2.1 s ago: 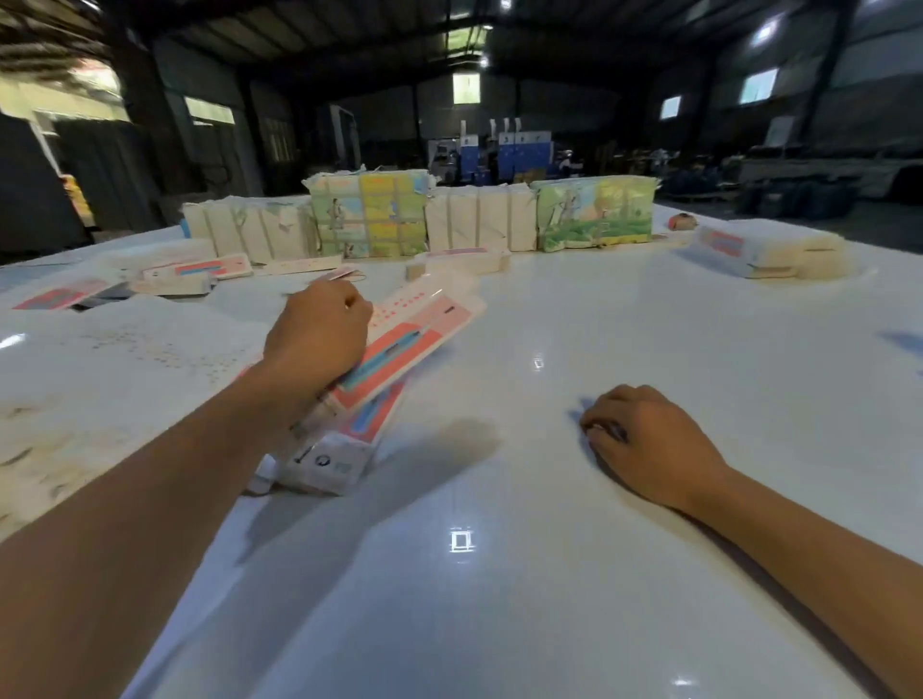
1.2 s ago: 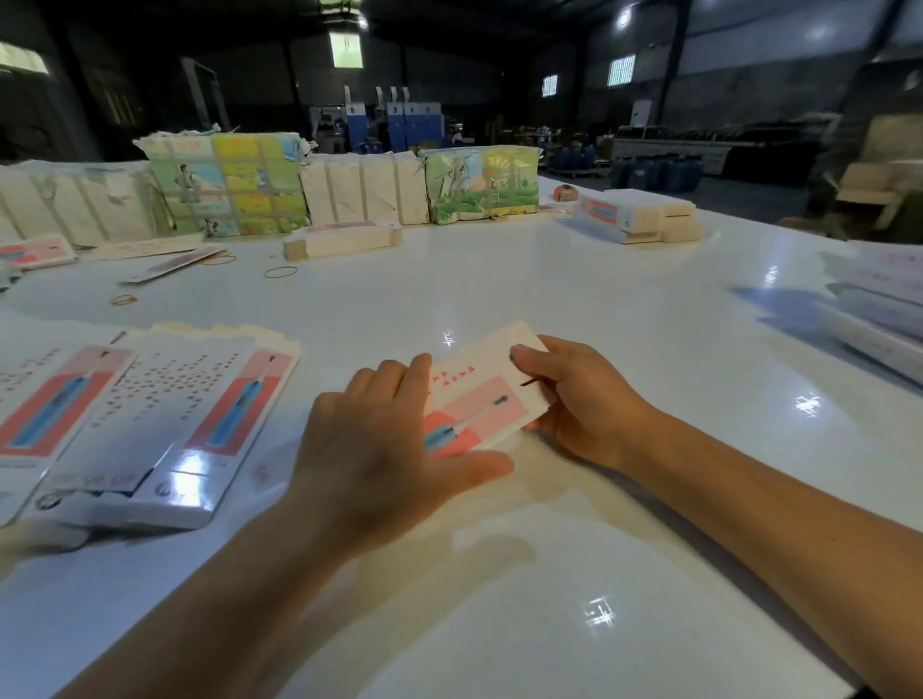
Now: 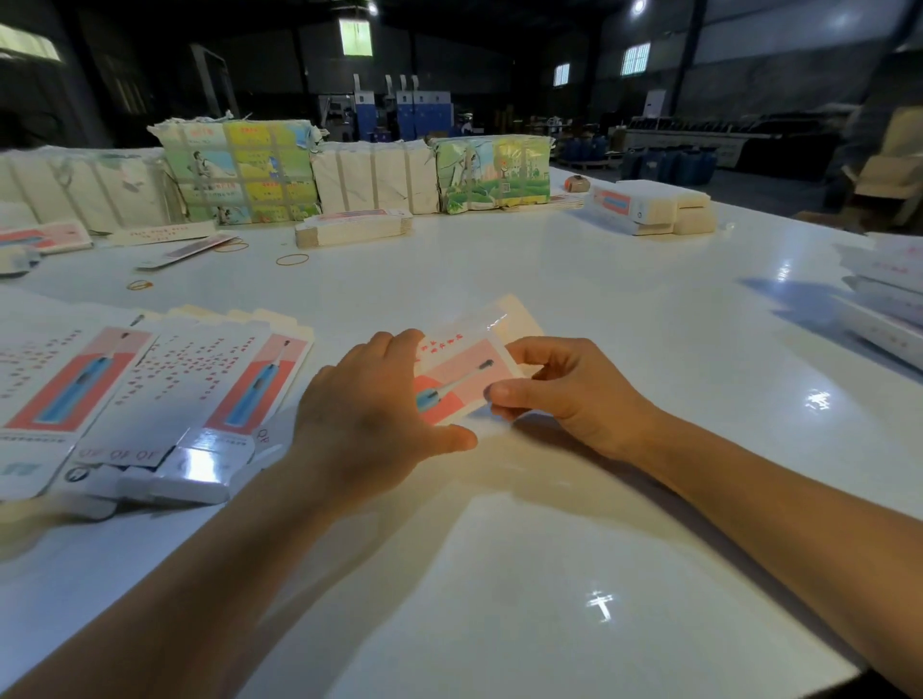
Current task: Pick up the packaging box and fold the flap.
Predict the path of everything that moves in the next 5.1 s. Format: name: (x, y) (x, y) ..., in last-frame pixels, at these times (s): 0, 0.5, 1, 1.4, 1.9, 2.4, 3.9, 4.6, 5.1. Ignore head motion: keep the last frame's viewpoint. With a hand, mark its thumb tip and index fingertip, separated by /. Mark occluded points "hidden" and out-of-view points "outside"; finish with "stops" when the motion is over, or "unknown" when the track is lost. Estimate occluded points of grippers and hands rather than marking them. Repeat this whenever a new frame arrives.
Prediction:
white and pink toothbrush box: (407, 396) (405, 388) (397, 373) (407, 387) (415, 386) (447, 381) (430, 398) (425, 398) (422, 399)
left hand: (481, 425)/(432, 343) (465, 389)/(408, 378) (457, 386)/(394, 361) (475, 411)/(410, 365) (481, 405)/(416, 364) (510, 405)/(441, 363) (504, 413)/(433, 379) (504, 400)/(433, 357) (498, 404)/(433, 352)
right hand: (488, 392)/(480, 375) (491, 357)/(504, 379) (527, 324)/(517, 321) (517, 345)/(530, 287) (522, 345)/(502, 330) (524, 329)/(513, 308) (535, 324)/(512, 307) (526, 335)/(505, 354) (531, 351)/(506, 333)

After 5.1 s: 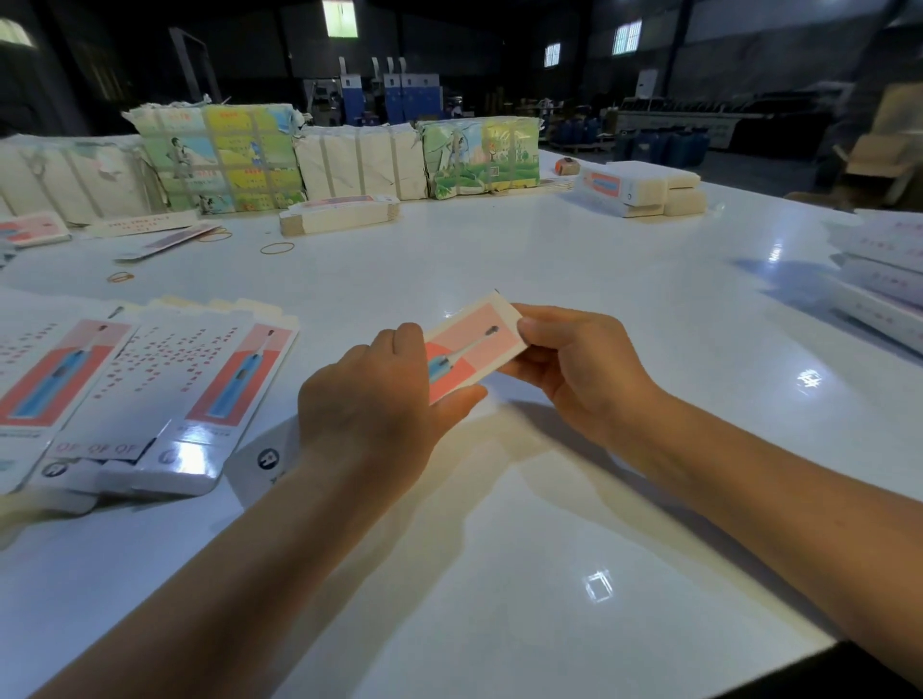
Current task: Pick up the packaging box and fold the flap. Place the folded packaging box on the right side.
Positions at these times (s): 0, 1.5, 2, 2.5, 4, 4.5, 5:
white and pink toothbrush box: (404, 382) (431, 382) outside outside stops
white and pink toothbrush box: (37, 382) hidden hidden hidden outside outside (436, 402)
right hand: (517, 332)/(491, 314) (484, 407)/(463, 338) outside (899, 104)/(874, 90) (519, 387)/(500, 393) (505, 378)/(494, 386) (521, 379)/(513, 389)

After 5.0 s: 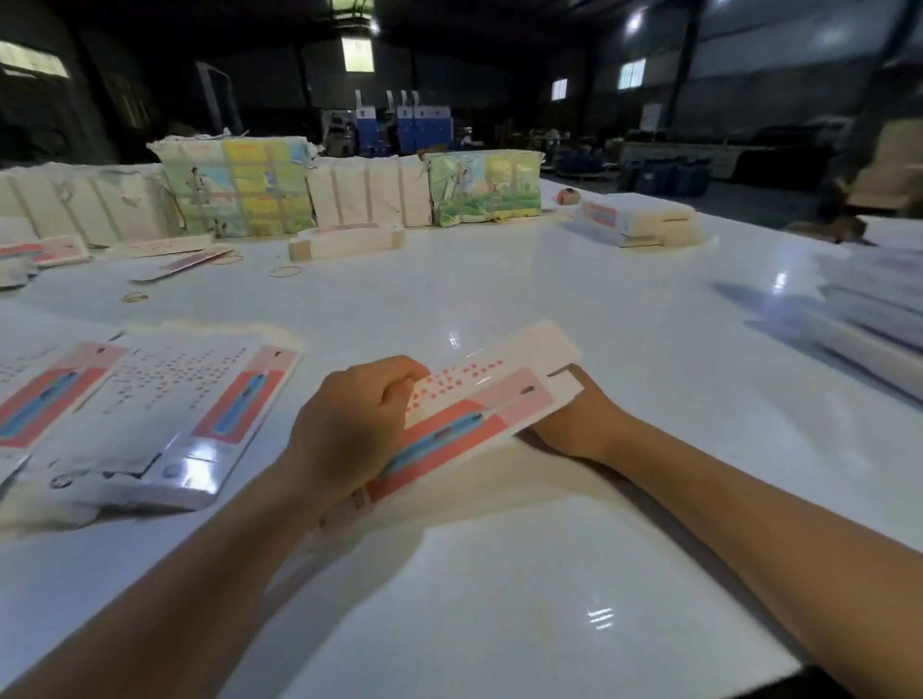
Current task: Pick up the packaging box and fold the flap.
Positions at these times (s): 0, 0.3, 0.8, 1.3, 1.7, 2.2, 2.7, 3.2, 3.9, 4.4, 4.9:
white and pink toothbrush box: (425, 425) (416, 424) (424, 413) (407, 395) (403, 394) (410, 383) (388, 384) (403, 395) (417, 386) (430, 406) (411, 405)
left hand: (424, 365)/(433, 371) (394, 380)/(406, 373) (505, 440)/(445, 344) (483, 414)/(404, 338) (474, 420)/(429, 341) (477, 391)/(419, 365) (452, 389)/(392, 365) (479, 399)/(417, 370) (484, 392)/(422, 363) (508, 419)/(447, 365) (498, 402)/(436, 350)
right hand: (514, 404)/(506, 413) (543, 318)/(524, 353) (525, 338)/(504, 329) (500, 361)/(479, 333) (494, 391)/(482, 374) (502, 353)/(524, 372) (539, 325)/(520, 318) (513, 350)/(516, 304) (515, 331)/(552, 300) (518, 345)/(515, 369) (522, 345)/(494, 331)

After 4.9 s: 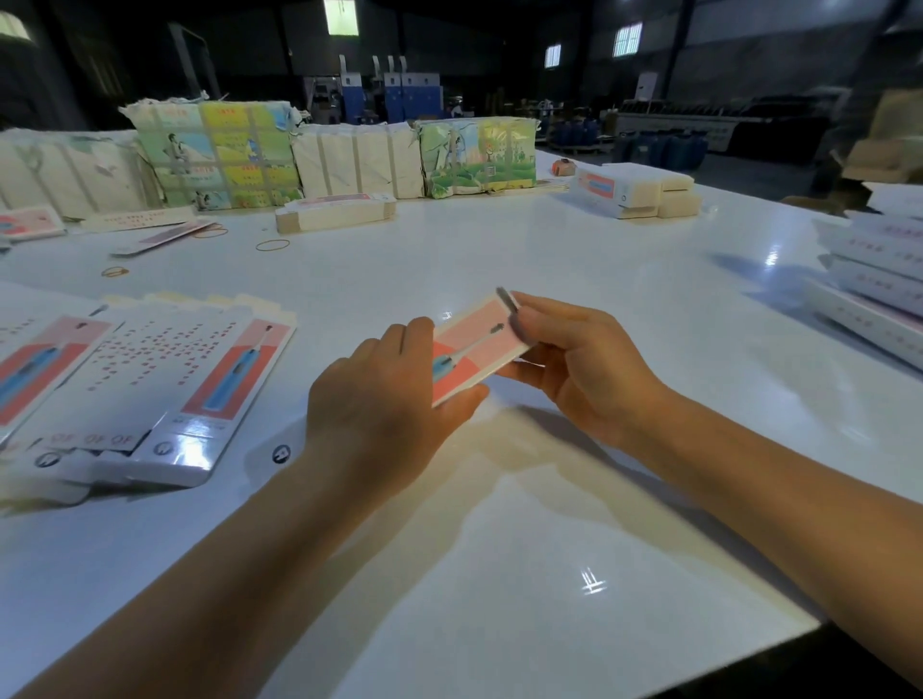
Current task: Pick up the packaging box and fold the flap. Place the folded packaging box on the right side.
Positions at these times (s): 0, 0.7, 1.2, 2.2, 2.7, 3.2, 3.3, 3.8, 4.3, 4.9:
white and pink toothbrush box: (407, 380) (409, 388) (399, 376) (457, 340) outside outside outside hidden hidden hidden
white and pink toothbrush box: (173, 380) (173, 380) (173, 380) (173, 380) (173, 380) (173, 380) (173, 380) (173, 380) (166, 398) (390, 306)
left hand: (491, 376)/(429, 326) (478, 405)/(422, 355) (482, 364)/(416, 317) unknown
right hand: (514, 321)/(487, 307) (536, 335)/(501, 344) (504, 321)/(514, 317) (493, 372)/(479, 303) outside (845, 79)/(817, 68) (651, 187)/(630, 186) (512, 357)/(506, 368) (514, 365)/(504, 374) (512, 367)/(499, 378)

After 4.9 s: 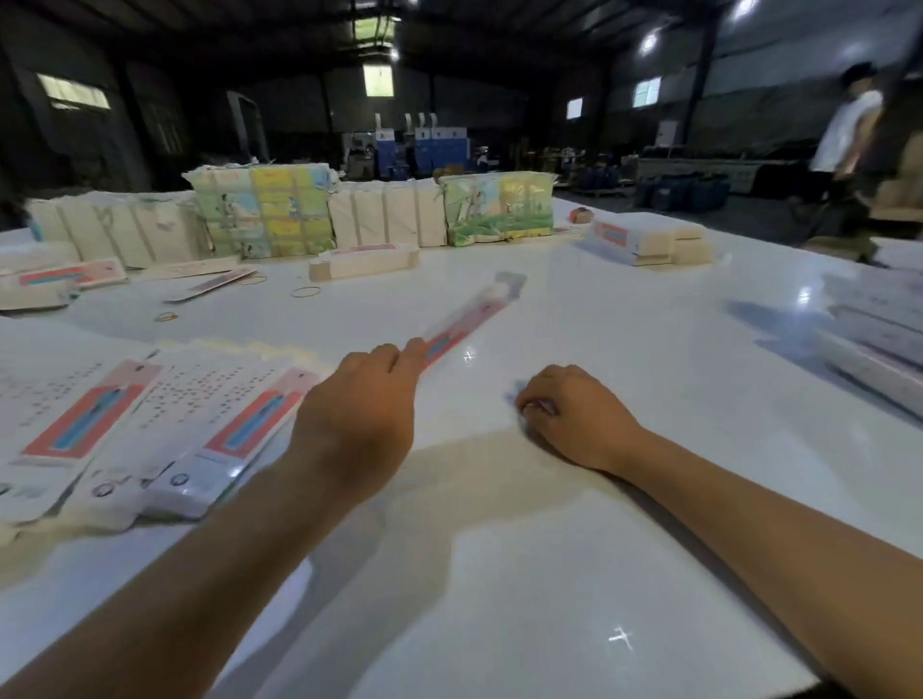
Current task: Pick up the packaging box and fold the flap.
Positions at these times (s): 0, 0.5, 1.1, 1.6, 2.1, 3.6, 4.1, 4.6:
white and pink toothbrush box: (418, 353) (479, 412) (436, 424) (416, 412) (422, 418) (437, 422) stops
left hand: (388, 374)/(413, 334) (465, 475)/(498, 394) (496, 438)/(434, 379) (473, 422)/(418, 396) (487, 433)/(429, 397) (498, 440)/(435, 418) (499, 433)/(435, 413) (499, 428)/(430, 410)
right hand: (531, 407)/(518, 418) (545, 377)/(550, 382) (540, 375)/(518, 373) (533, 361)/(518, 363) (543, 386)/(504, 354) (542, 359)/(513, 343) (549, 377)/(510, 370) (514, 374)/(505, 346)

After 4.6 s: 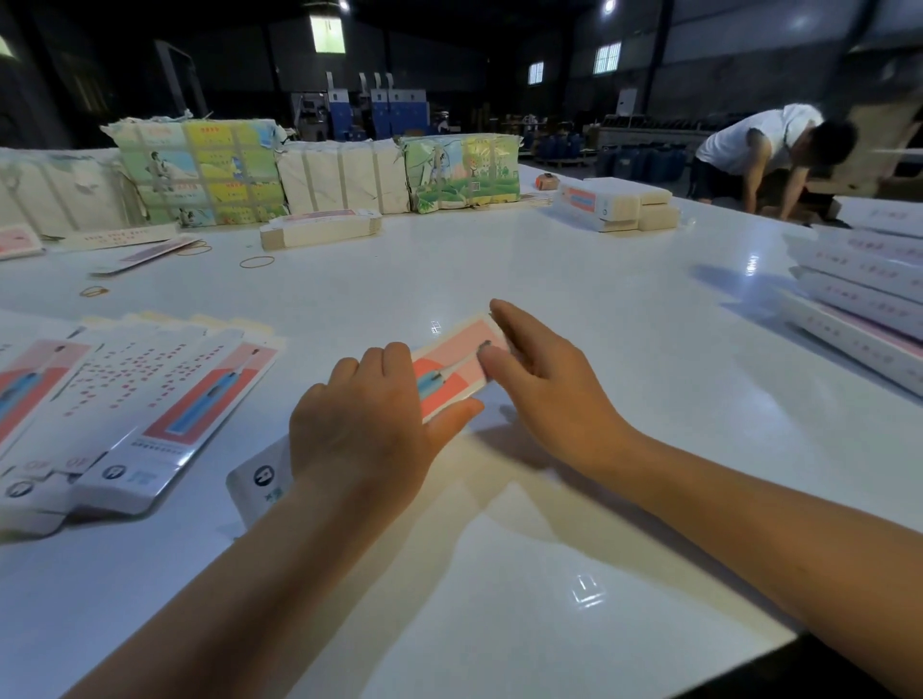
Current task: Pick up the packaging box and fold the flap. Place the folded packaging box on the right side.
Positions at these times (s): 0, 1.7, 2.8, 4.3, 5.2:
white and pink toothbrush box: (397, 399) outside hidden hidden hidden
white and pink toothbrush box: (153, 411) hidden (131, 423) (389, 405) (369, 399)
left hand: (473, 400)/(395, 385) (497, 438)/(486, 408) (247, 399)/(161, 402) (467, 436)/(402, 354) (442, 406)/(400, 372)
right hand: (487, 341)/(476, 311) outside/(915, 82) (473, 392)/(457, 396) (498, 350)/(493, 373) (494, 342)/(474, 333)

